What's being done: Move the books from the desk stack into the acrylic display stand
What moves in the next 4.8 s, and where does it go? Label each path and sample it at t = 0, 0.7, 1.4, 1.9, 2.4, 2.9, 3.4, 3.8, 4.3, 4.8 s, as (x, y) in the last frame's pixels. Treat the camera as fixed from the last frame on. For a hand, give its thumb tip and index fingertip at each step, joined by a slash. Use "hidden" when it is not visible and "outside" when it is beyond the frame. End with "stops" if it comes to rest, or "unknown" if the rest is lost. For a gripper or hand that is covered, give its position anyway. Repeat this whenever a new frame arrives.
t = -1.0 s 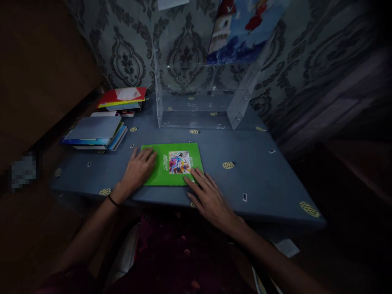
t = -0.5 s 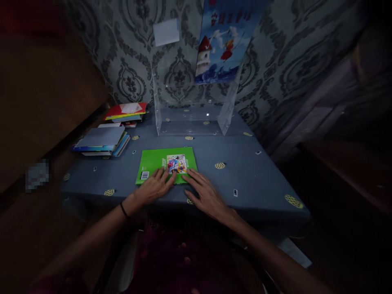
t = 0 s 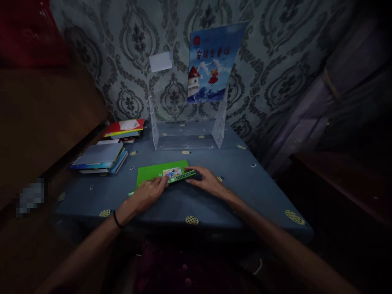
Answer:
green Journey to the West book: (162, 176) (164, 179) (169, 183) (170, 184) (169, 184) (170, 185) (169, 185) (168, 184) (168, 182) (168, 180)
left hand: (165, 186)/(168, 182) (145, 166)/(146, 174) (150, 170)/(154, 164) (151, 170)/(155, 165) (151, 169)/(154, 164) (161, 165)/(163, 161) (167, 164)/(173, 160) (170, 169)/(182, 167) (174, 183)/(187, 183) (179, 203)/(192, 206)
right hand: (187, 180)/(182, 169) (178, 153)/(178, 157) (153, 173)/(150, 164) (153, 173)/(152, 163) (176, 165)/(174, 161) (183, 160)/(175, 157) (182, 159)/(175, 156) (183, 160)/(175, 156) (180, 163)/(175, 157) (179, 164)/(174, 158)

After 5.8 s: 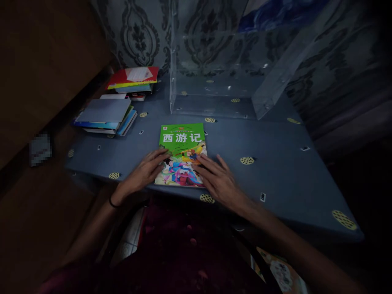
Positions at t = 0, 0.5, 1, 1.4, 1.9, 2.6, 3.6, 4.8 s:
left hand: (164, 166)/(173, 156) (158, 173)/(169, 157) (159, 173)/(168, 157) (160, 171)/(169, 157) (162, 148)/(169, 141) (160, 136)/(166, 129) (177, 147)/(180, 132) (181, 179)/(189, 162)
right hand: (199, 176)/(188, 167) (161, 206)/(149, 194) (193, 204)/(183, 185) (204, 197)/(192, 185) (173, 174)/(165, 169) (165, 147)/(160, 139) (196, 135)/(191, 129) (196, 148)/(193, 137)

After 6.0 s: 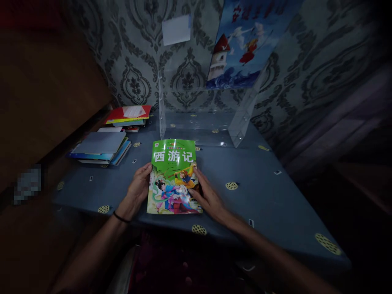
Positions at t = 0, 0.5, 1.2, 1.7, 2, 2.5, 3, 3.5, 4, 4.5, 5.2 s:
green Journey to the West book: (175, 176) (175, 158) (155, 141) (160, 152) (186, 174) (188, 192) stops
left hand: (157, 165)/(156, 165) (149, 136)/(157, 143) (118, 127)/(136, 125) (124, 146)/(139, 151) (154, 184)/(164, 183) (195, 230)/(189, 206) (173, 191)/(173, 173) (174, 195)/(175, 168) (193, 200)/(210, 187) (212, 223)/(227, 208) (181, 227)/(192, 202)
right hand: (190, 190)/(193, 167) (191, 150)/(188, 141) (171, 138)/(167, 127) (176, 154)/(175, 149) (196, 176)/(187, 160) (200, 166)/(192, 163) (201, 168)/(191, 163) (202, 170)/(192, 165) (203, 170)/(193, 165) (203, 175)/(193, 166) (202, 175)/(191, 164)

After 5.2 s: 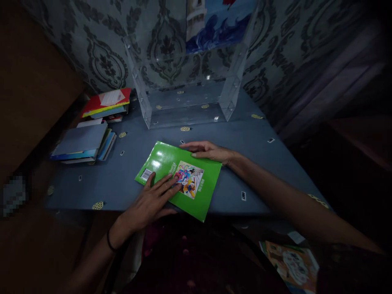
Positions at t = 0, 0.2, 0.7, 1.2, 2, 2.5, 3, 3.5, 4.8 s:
green Journey to the West book: (181, 177) (181, 179) (177, 174) (157, 136) (138, 165) stops
left hand: (175, 210)/(183, 185) (180, 214)/(183, 183) (169, 209)/(171, 178) (112, 144)/(130, 154) (142, 135)/(138, 145) (148, 144)/(152, 138) (154, 149)/(159, 143) (161, 171)/(171, 165) (121, 193)/(130, 187)
right hand: (191, 156)/(179, 147) (190, 157)/(181, 150) (187, 146)/(178, 146) (172, 140)/(171, 138) (144, 180)/(146, 184) (163, 138)/(157, 135) (162, 140)/(154, 136) (160, 146)/(152, 141) (162, 155)/(156, 149)

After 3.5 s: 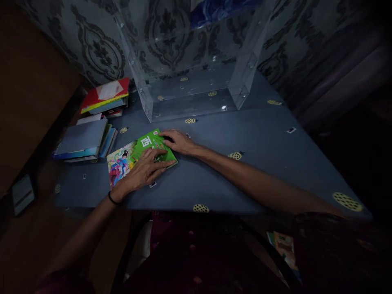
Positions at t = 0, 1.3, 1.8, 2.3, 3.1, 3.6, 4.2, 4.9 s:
green Journey to the West book: (142, 160) (141, 161) (137, 165) (137, 165) (142, 164) (153, 167) stops
left hand: (165, 169)/(175, 163) (124, 193)/(133, 186) (104, 205)/(114, 196) (104, 208)/(117, 198) (119, 168)/(120, 164) (135, 180)/(134, 172) (155, 176)/(158, 166) (158, 147)/(160, 135)
right hand: (163, 141)/(155, 136) (165, 152)/(158, 145) (164, 153)/(159, 146) (164, 153)/(157, 146) (171, 158)/(162, 156) (181, 164)/(166, 164) (199, 208)/(177, 206) (197, 210)/(179, 207)

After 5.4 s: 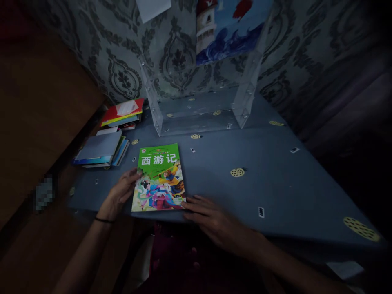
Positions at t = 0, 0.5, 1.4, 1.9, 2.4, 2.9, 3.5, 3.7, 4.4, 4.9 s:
green Journey to the West book: (159, 176) (164, 173) (173, 181) stops
left hand: (145, 174)/(143, 167) (146, 174)/(149, 161) (155, 203)/(170, 189) (150, 161)/(158, 153) (153, 162)/(161, 153) (169, 168)/(179, 159) (194, 175)/(211, 168) (194, 178)/(211, 170) (169, 215)/(195, 214) (153, 182)/(169, 174)
right hand: (199, 220)/(182, 218) (187, 197)/(177, 199) (184, 152)/(177, 150) (192, 153)/(183, 152) (193, 151)/(184, 151) (193, 147)/(185, 150) stops

